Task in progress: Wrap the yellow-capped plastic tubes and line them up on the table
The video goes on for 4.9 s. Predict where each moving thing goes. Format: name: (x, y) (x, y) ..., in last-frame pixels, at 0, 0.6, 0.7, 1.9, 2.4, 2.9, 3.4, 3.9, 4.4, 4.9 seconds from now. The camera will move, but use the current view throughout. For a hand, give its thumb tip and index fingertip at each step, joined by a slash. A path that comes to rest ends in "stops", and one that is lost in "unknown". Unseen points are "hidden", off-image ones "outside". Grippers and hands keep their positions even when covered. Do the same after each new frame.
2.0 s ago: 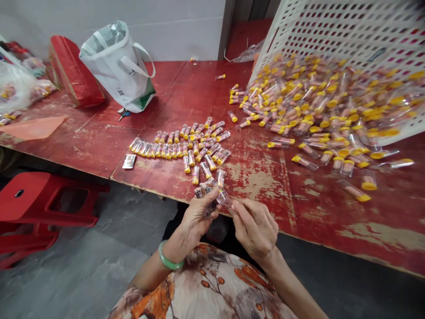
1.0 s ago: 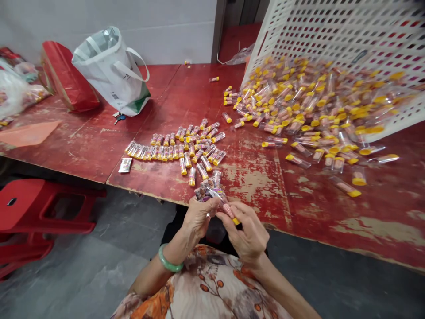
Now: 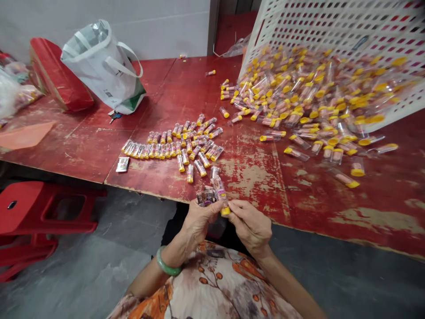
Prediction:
bunch of printed plastic wrappers: (206, 197) (205, 193) (206, 195) (220, 197) (217, 195) (212, 195) (200, 191) (196, 190) (181, 179) (201, 183)
yellow-capped plastic tube: (222, 201) (221, 202) (223, 201) (236, 202) (233, 204) (230, 203) (218, 197) (212, 195) hidden hidden
yellow-capped plastic tube: (296, 153) (296, 153) (296, 153) (296, 153) (296, 153) (296, 153) (296, 153) (296, 153) (296, 153) (258, 179)
left hand: (224, 201)/(218, 203) (220, 196)/(213, 198) (221, 195)/(216, 198) (237, 204)/(229, 202) (234, 201)/(226, 200) (230, 200)/(220, 201) (219, 195)/(209, 198) (212, 192)/(206, 197) (187, 171)/(187, 172) (214, 184)/(208, 182)
right hand: (230, 211)/(226, 206) (230, 210)/(227, 204) (231, 210)/(232, 201) (234, 186)/(234, 180) (235, 184)/(231, 184) (229, 184)/(225, 185) (225, 208)/(231, 190) (218, 207)/(216, 202) (222, 165)/(227, 166) (256, 174)/(257, 174)

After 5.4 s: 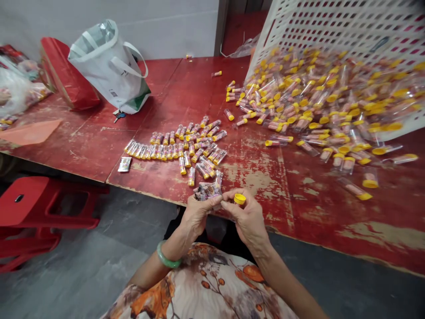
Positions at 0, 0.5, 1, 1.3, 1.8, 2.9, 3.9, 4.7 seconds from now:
bunch of printed plastic wrappers: (205, 191) (200, 192) (200, 195) (200, 195) (203, 196) (217, 201) (217, 203) (213, 200)
yellow-capped plastic tube: (238, 200) (253, 212) (243, 218) (239, 219) (223, 210) (235, 209) (234, 212) (231, 205)
left hand: (221, 197)/(217, 192) (215, 195)/(210, 188) (217, 193)/(213, 189) (217, 195)/(213, 192) (217, 196)/(215, 195) (236, 209)/(232, 206) (235, 210)/(231, 207) (232, 206)/(231, 202)
right hand: (223, 201)/(228, 197) (256, 208)/(249, 197) (242, 223)/(251, 214) (236, 221)/(248, 217) (232, 223)/(229, 213) (227, 224)/(238, 186) (228, 219)/(233, 196) (239, 221)/(239, 218)

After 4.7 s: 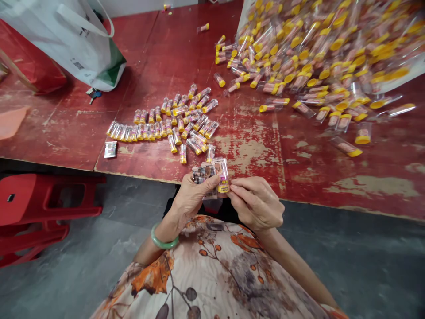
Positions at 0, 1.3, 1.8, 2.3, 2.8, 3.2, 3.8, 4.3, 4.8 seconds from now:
bunch of printed plastic wrappers: (203, 174) (185, 161) (144, 147) (193, 167) (195, 172) (193, 171) (198, 174) (195, 175) (199, 176)
yellow-capped plastic tube: (222, 176) (199, 161) hidden hidden hidden hidden hidden hidden hidden
yellow-capped plastic tube: (347, 146) (347, 146) (330, 140) (224, 171) (226, 167) (229, 178) (234, 195) (230, 196) (226, 190)
left hand: (222, 177)/(222, 174) (201, 159)/(197, 159) (158, 139)/(162, 146) (208, 166)/(204, 167) (210, 171)/(209, 171) (212, 171)/(209, 173) (216, 173)/(212, 172) (213, 173)/(208, 171) (220, 179)/(214, 178)
right hand: (231, 191)/(230, 188) (255, 170)/(255, 164) (324, 145)/(315, 147) (221, 177)/(220, 169) (214, 174)/(223, 167) unknown

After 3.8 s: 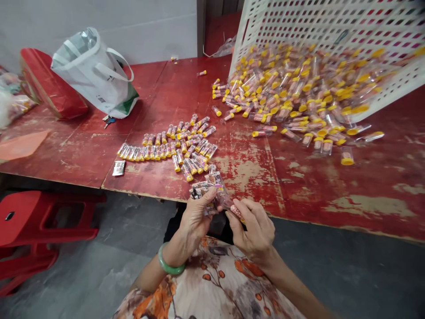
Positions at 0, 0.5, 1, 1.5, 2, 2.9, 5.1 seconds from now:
bunch of printed plastic wrappers: (201, 191) (199, 192) (202, 192) (209, 192) (212, 199) (208, 200) (172, 178)
yellow-capped plastic tube: (234, 210) (231, 210) (227, 205) (228, 199) (227, 195) (222, 195) hidden
left hand: (218, 189)/(214, 189) (215, 190)/(211, 188) (221, 196)/(216, 194) (225, 195)/(221, 194) (230, 205)/(227, 204) (227, 202)/(226, 204) (180, 175)/(177, 183)
right hand: (231, 213)/(234, 199) (225, 210)/(228, 204) (224, 209)/(226, 201) (227, 214)/(232, 196) (224, 208)/(222, 185) (230, 206)/(225, 203) (236, 92)/(242, 88)

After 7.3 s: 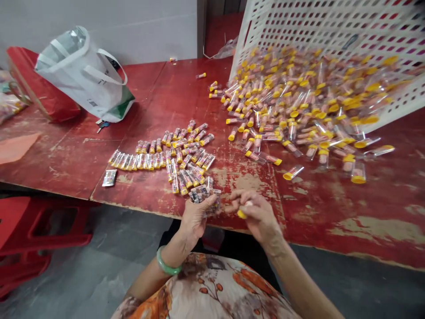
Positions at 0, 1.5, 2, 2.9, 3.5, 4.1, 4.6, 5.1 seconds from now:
bunch of printed plastic wrappers: (200, 194) (197, 210) (198, 203) (201, 205) (200, 203) (205, 206) (212, 208) (225, 202)
yellow-capped plastic tube: (244, 209) hidden (234, 228) (227, 222) (235, 225) (233, 226) (243, 230) (265, 226)
left hand: (218, 195)/(213, 193) (210, 205)/(207, 199) (217, 200)/(215, 201) (220, 203)/(218, 206) (215, 199)/(214, 199) (221, 206)/(217, 205) (233, 213)/(221, 202) (248, 204)/(238, 193)

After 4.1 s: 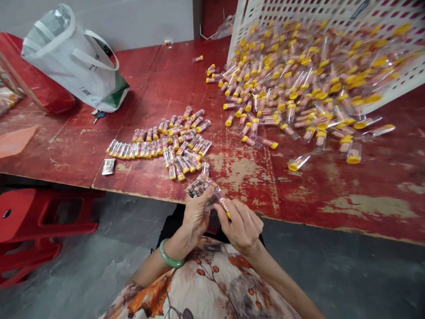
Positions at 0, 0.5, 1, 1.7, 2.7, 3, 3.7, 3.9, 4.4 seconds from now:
bunch of printed plastic wrappers: (197, 188) (203, 189) (217, 183) (215, 190) (209, 199) (205, 200) (176, 191) (152, 174) (173, 189)
yellow-capped plastic tube: (223, 205) (233, 207) (253, 202) (239, 195) (228, 194) (224, 194) (192, 181) (159, 166) (153, 163)
yellow-capped plastic tube: (299, 163) (299, 163) (299, 163) (299, 163) (299, 163) (299, 163) (299, 163) (300, 162) (265, 183)
left hand: (212, 187)/(209, 187) (223, 192)/(213, 184) (238, 184)/(230, 175) (232, 194)/(226, 193) (230, 202)/(224, 204) (226, 201)/(220, 203) (191, 187)/(186, 188) (162, 170)/(161, 177) (173, 178)/(178, 177)
right hand: (217, 205)/(224, 200) (224, 209)/(228, 203) (243, 205)/(247, 199) (235, 211)/(246, 202) (235, 207)/(233, 206) (231, 206)/(228, 204) (215, 196)/(213, 194) (278, 156)/(294, 157) (267, 176)/(260, 168)

